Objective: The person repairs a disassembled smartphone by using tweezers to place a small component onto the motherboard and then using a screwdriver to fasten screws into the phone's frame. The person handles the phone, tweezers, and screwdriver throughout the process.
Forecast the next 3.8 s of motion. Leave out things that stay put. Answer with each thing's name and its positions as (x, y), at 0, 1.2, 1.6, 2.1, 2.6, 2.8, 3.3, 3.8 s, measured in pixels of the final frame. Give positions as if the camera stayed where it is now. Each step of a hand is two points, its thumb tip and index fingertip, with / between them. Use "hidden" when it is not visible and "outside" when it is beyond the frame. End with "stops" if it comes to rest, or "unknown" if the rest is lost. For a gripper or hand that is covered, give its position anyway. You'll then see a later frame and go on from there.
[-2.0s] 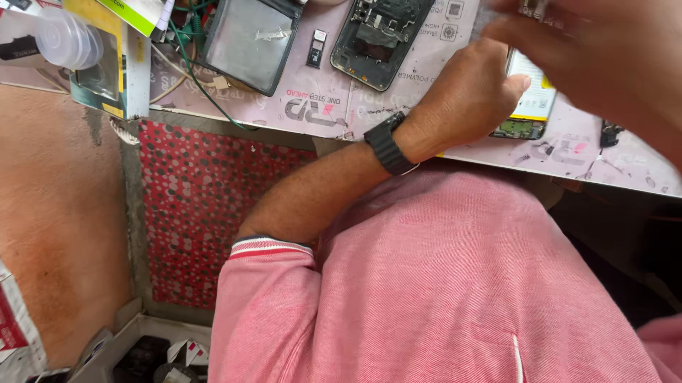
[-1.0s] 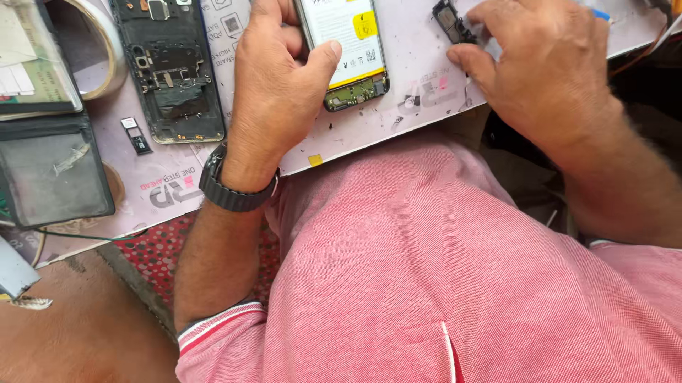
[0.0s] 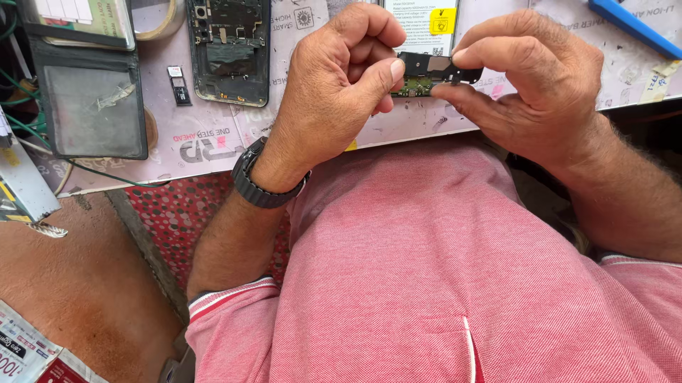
black plastic speaker cover: (437, 68) (407, 87) (426, 88) (401, 73) (419, 75) (421, 76) (411, 90) (405, 90)
left hand: (400, 65)/(402, 40) (361, 90)/(359, 64) (389, 95)/(392, 73) (352, 76)/(353, 79) (370, 74)/(370, 72) (383, 69)/(383, 57) (358, 84)/(359, 75) (365, 90)/(366, 77)
right hand: (436, 90)/(470, 63) (425, 103)/(443, 89) (460, 80)/(468, 73) (462, 57)/(435, 58) (461, 61)/(444, 70) (462, 85)/(462, 69) (448, 108)/(441, 93) (441, 103)/(436, 90)

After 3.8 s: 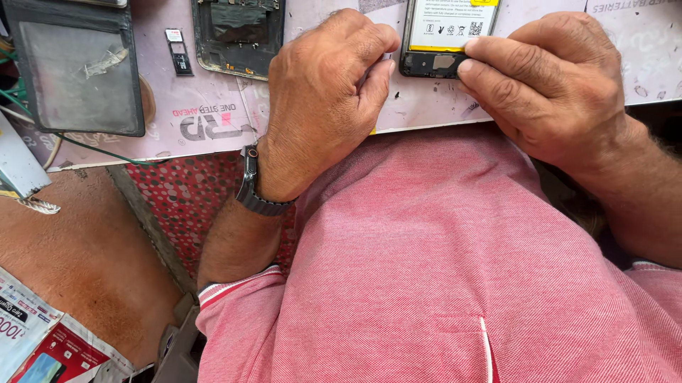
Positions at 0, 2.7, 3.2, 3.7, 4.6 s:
black plastic speaker cover: (438, 65) (446, 38) stops
left hand: (388, 63)/(391, 48) (406, 45)/outside (408, 29)/outside (413, 4)/outside (416, 8)/outside
right hand: (473, 82)/(471, 66) outside unknown

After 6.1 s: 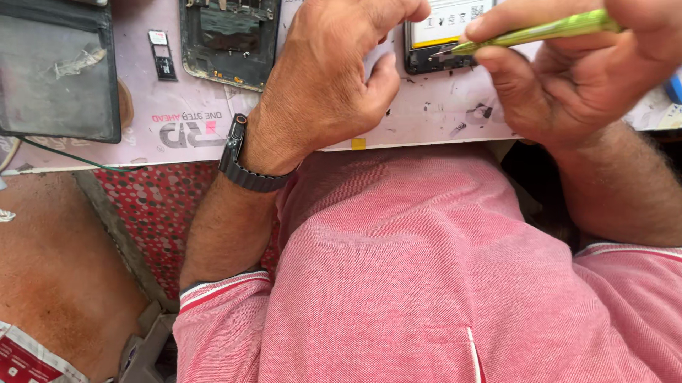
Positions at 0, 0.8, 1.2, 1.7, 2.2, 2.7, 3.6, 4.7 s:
green precision screwdriver: (538, 33) (495, 51) (434, 79) (435, 66) (559, 28) (430, 76) (474, 71) (512, 50)
left hand: (391, 58)/(415, 17) (411, 51)/(415, 37) (410, 47)/(412, 25) (414, 46)/(410, 28) (411, 43)/(409, 32) (403, 34)/(418, 14) (419, 76)/(407, 71) (417, 73)/(421, 64)
right hand: (480, 55)/outside (486, 60)/(495, 32) (444, 77)/(439, 51) (441, 66)/(459, 47) (509, 33)/(504, 32) (442, 61)/(458, 52) (476, 57)/(474, 44) (502, 47)/(509, 37)

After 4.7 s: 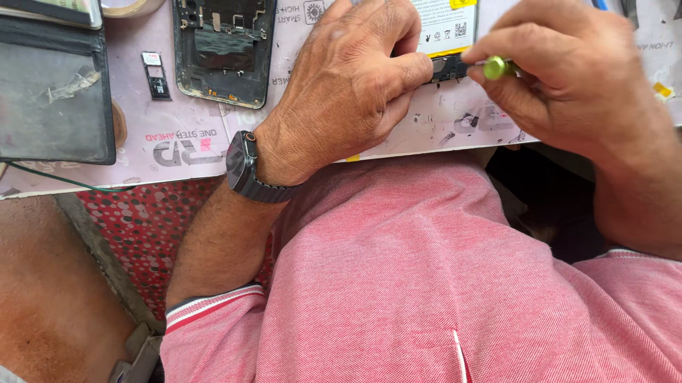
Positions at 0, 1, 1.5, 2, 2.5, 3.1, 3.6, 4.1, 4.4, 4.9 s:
green precision screwdriver: (494, 67) (553, 44) (563, 38) (563, 36) (551, 40) (480, 60) (509, 62) (487, 63) (503, 58) (496, 62)
left hand: (408, 87)/(411, 79) (412, 86)/(420, 76) stops
right hand: (486, 62)/(491, 53) (511, 69)/(523, 52) (514, 69)/(530, 48) (514, 71)/(538, 46) (509, 70)/(538, 43) (498, 79)/(527, 49) (492, 81)/(525, 44) (488, 79)/(520, 45) (490, 83)/(522, 46) (499, 91)/(527, 46)

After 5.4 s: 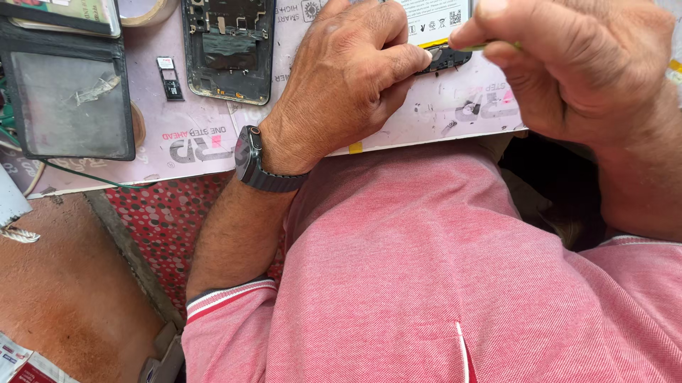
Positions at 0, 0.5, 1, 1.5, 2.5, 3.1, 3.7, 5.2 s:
green precision screwdriver: (488, 46) (472, 45) (499, 34) (499, 39) (496, 39) (490, 42) (502, 13) outside
left hand: (408, 80)/(414, 66) (408, 82)/(414, 67) (409, 79)/(415, 65) (408, 79)/(417, 65) (407, 78)/(417, 62) (408, 76)/(419, 61) (413, 61)/(416, 72) (366, 17)/(351, 20)
right hand: (488, 66)/(494, 27) (483, 64)/(488, 24) (485, 56)/(499, 27) (488, 58)/(500, 33) (491, 54)/(497, 40) (492, 52)/(495, 43) (499, 18)/(502, 25) outside

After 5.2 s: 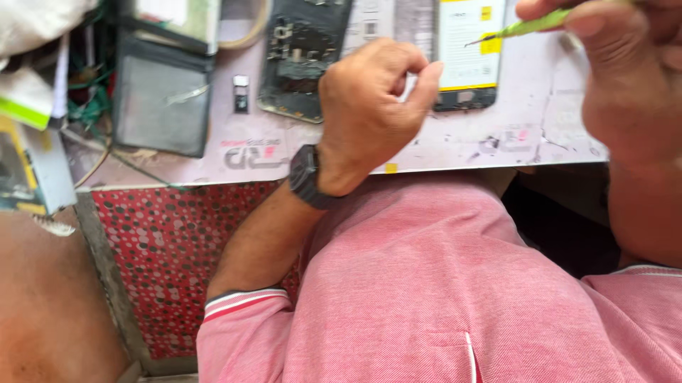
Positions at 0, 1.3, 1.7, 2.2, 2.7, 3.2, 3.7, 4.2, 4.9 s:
green precision screwdriver: (538, 24) (560, 66) (562, 67) (562, 67) (562, 75) (583, 114) (569, 109) (570, 110) (557, 106)
left hand: (439, 67)/(426, 68) (457, 85)/(444, 85) (461, 86)/(447, 87) (459, 86)/(448, 87) (459, 102)/(458, 71) (447, 147)/(471, 99) (444, 147)/(468, 99) stops
right hand: (558, 39)/(566, 32) (552, 57)/(569, 42) (550, 60)/(572, 44) (547, 63)/(572, 44) (549, 75)/(580, 53) (564, 116)/(596, 94) (552, 116)/(588, 94) (544, 119)/(580, 94) (541, 120)/(575, 93)

